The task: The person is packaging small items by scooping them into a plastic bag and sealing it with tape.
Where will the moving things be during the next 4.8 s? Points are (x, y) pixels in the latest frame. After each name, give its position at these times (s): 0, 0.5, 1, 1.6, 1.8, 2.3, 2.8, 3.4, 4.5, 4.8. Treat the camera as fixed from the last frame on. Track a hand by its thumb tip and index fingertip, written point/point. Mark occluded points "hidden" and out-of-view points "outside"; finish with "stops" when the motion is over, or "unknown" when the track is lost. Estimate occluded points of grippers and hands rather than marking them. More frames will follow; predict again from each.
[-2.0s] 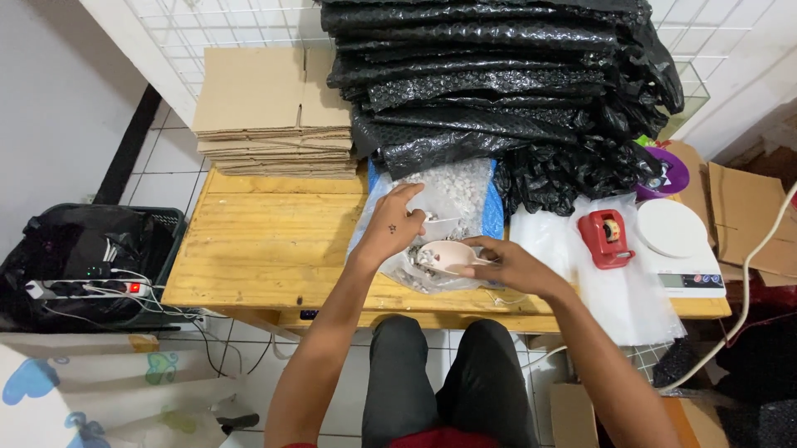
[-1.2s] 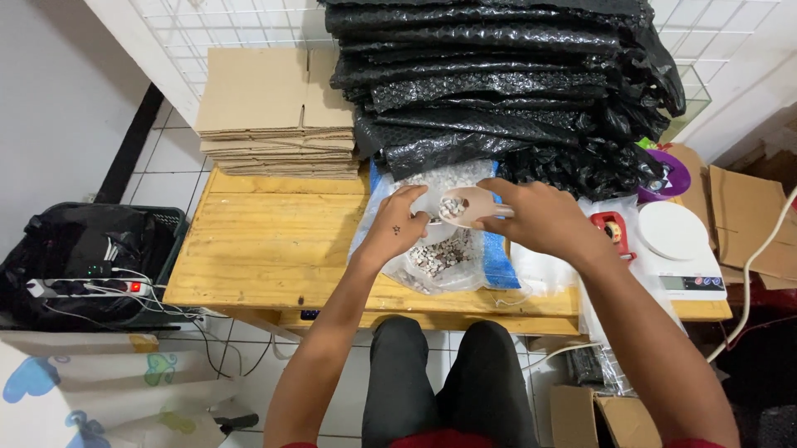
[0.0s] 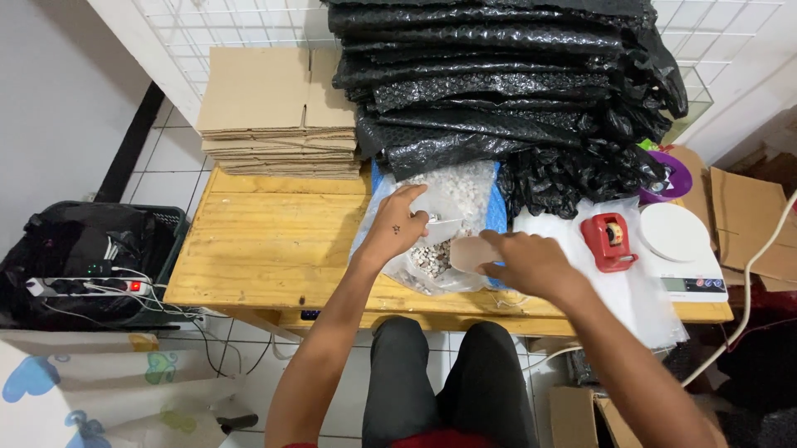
pale pink plastic scoop: (472, 254) (453, 257) (439, 258) (466, 253) (477, 241) (479, 201) (461, 202) (467, 174) (451, 177) (470, 186)
right hand: (488, 268)/(484, 238) (461, 271)/(462, 243) (446, 272)/(447, 250) (478, 268)/(473, 243) (495, 259)/(484, 230) (499, 222)/(494, 189) (482, 217)/(472, 180) (472, 209)/(486, 174) (462, 206)/(475, 195) (474, 214)/(492, 190)

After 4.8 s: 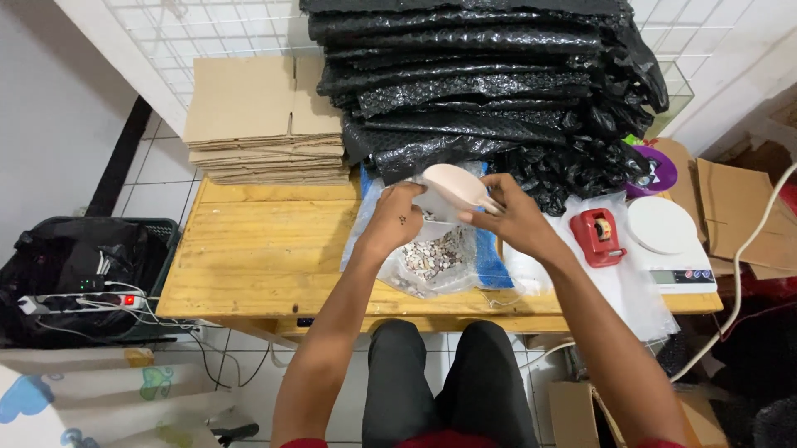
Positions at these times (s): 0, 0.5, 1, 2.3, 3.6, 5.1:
pale pink plastic scoop: (457, 188) (457, 255) (432, 260) (470, 207) (469, 188) hidden
small clear plastic bag: (437, 218) (429, 217) (432, 218) (433, 223) (437, 221) (527, 245)
left hand: (409, 204)/(421, 187) (409, 209)/(419, 189) (414, 211)/(419, 187) (416, 213)/(422, 191) (414, 207)/(429, 194) (518, 225)/(536, 226)
right hand: (462, 215)/(479, 190) (465, 271)/(470, 243) (439, 274)/(446, 249) (484, 226)/(492, 195) (471, 214)/(484, 192) (506, 269)/(512, 236)

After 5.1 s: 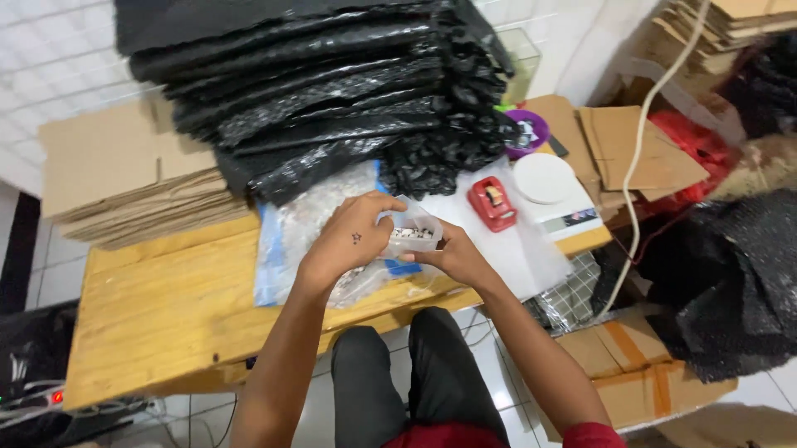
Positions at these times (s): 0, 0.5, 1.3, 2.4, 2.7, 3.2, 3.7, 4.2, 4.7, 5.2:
small clear plastic bag: (412, 231) (484, 219) (519, 204) (554, 181) (551, 182) (559, 176) (554, 178) (555, 180) stops
left hand: (387, 218)/(409, 213) (468, 207)/(492, 194) (502, 187)/(524, 173) (549, 171)/(570, 158) (546, 173)/(569, 157) (546, 156)/(555, 154) (548, 153)/(558, 151) (559, 148)/(568, 151) (552, 153)/(555, 149) (570, 150)/(570, 146)
right hand: (406, 259)/(404, 226) (542, 240)/(536, 204) (594, 227)/(578, 218) (590, 184)/(570, 186) (578, 181)/(575, 177) (603, 164)/(579, 162) (582, 161)/(567, 155) (577, 159)/(569, 158) (591, 156)/(575, 154) (585, 156)/(574, 151)

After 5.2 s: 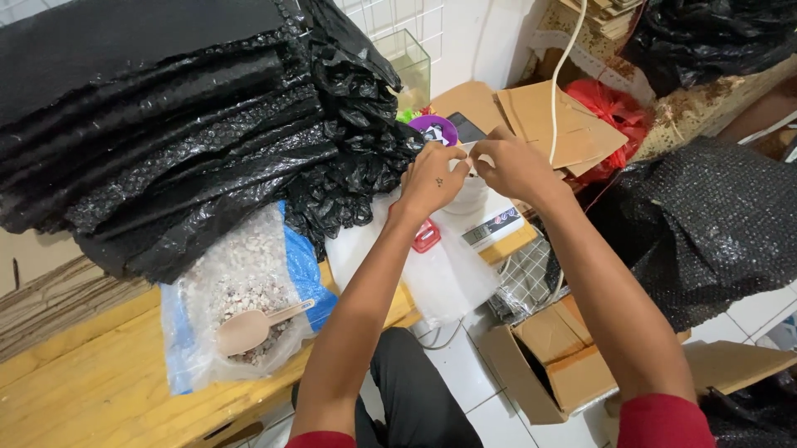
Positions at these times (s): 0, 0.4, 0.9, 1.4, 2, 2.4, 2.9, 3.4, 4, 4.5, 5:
pale pink plastic scoop: (247, 331) (247, 331) (238, 328) (302, 283) (416, 203) (502, 141) (472, 157) (475, 162) (466, 162) (469, 163) (482, 156)
small clear plastic bag: (470, 188) (462, 169) (462, 169) (462, 169) (462, 169) (466, 176) (462, 185) stops
left hand: (464, 164)/(466, 156) (392, 180)/(396, 160) (364, 293)/(363, 239) (314, 295)/(317, 262) (421, 230)/(405, 170) (460, 175)/(446, 117) (449, 164)/(447, 146) (443, 205)/(436, 178) (446, 204)/(439, 183) (451, 199)/(440, 183) (440, 195)/(432, 161)
right hand: (483, 163)/(474, 159) (419, 191)/(415, 182) (300, 303)/(304, 284) (294, 305)/(299, 293) (465, 175)/(475, 145) (525, 125)/(526, 125) (468, 154)/(477, 151) (482, 146)/(488, 145) (478, 151)/(477, 152) (493, 144)/(499, 150) (517, 148)/(517, 154)

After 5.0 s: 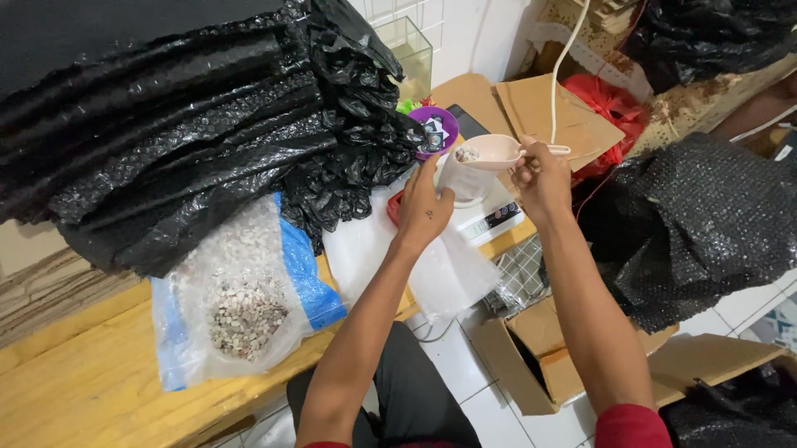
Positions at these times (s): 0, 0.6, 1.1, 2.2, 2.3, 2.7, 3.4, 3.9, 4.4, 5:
pale pink plastic scoop: (491, 152) (510, 143) (516, 144) (519, 144) (520, 144) (519, 143) (422, 186) (278, 286) (223, 301) (204, 274)
left hand: (444, 190)/(436, 155) (454, 169)/(455, 141) (479, 153)/(480, 137) (483, 150)/(486, 136) (485, 151)/(487, 136) (473, 148)/(472, 128) (351, 235)/(354, 224) (227, 336)/(223, 340) (210, 354)/(211, 329) (235, 366)/(209, 330)
right hand: (524, 143)/(523, 149) (548, 133)/(545, 141) (553, 130)/(559, 137) (555, 129)/(565, 136) (555, 130)/(565, 136) (558, 136)/(562, 140) (459, 165)/(462, 173) (300, 263)/(306, 257) (262, 323)/(239, 322) (243, 313)/(215, 304)

